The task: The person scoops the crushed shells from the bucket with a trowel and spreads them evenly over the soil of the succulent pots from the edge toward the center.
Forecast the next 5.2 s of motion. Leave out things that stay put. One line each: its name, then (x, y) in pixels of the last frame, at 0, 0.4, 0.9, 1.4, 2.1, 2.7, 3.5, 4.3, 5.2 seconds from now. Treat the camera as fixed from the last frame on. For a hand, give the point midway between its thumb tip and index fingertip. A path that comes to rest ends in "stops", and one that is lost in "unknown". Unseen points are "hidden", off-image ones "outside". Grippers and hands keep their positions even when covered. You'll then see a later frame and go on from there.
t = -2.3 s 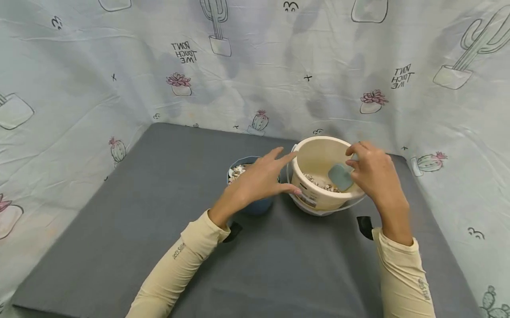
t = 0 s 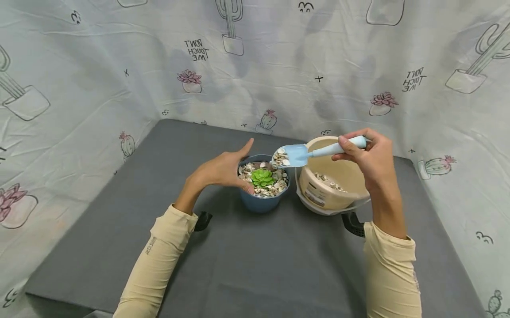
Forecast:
light blue plastic trowel: (316, 153) (290, 152) (298, 148) (366, 153) (345, 163) (340, 164) (360, 161) (317, 152) hidden
left hand: (252, 166) (251, 171) (252, 171) (282, 162) (319, 181) (320, 179) (318, 172) (251, 177) (249, 177)
right hand: (339, 139) (301, 141) (313, 145) (379, 141) (342, 157) (348, 150) (387, 147) (342, 136) unknown

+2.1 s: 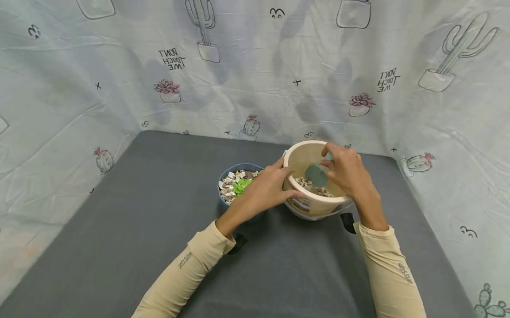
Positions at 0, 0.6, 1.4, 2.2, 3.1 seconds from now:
light blue plastic trowel: (324, 165) (320, 167) (339, 163) (293, 157) hidden
left hand: (299, 185) (300, 183) (297, 176) (230, 184) (229, 185)
right hand: (321, 160) (327, 152) (364, 148) (317, 139) unknown

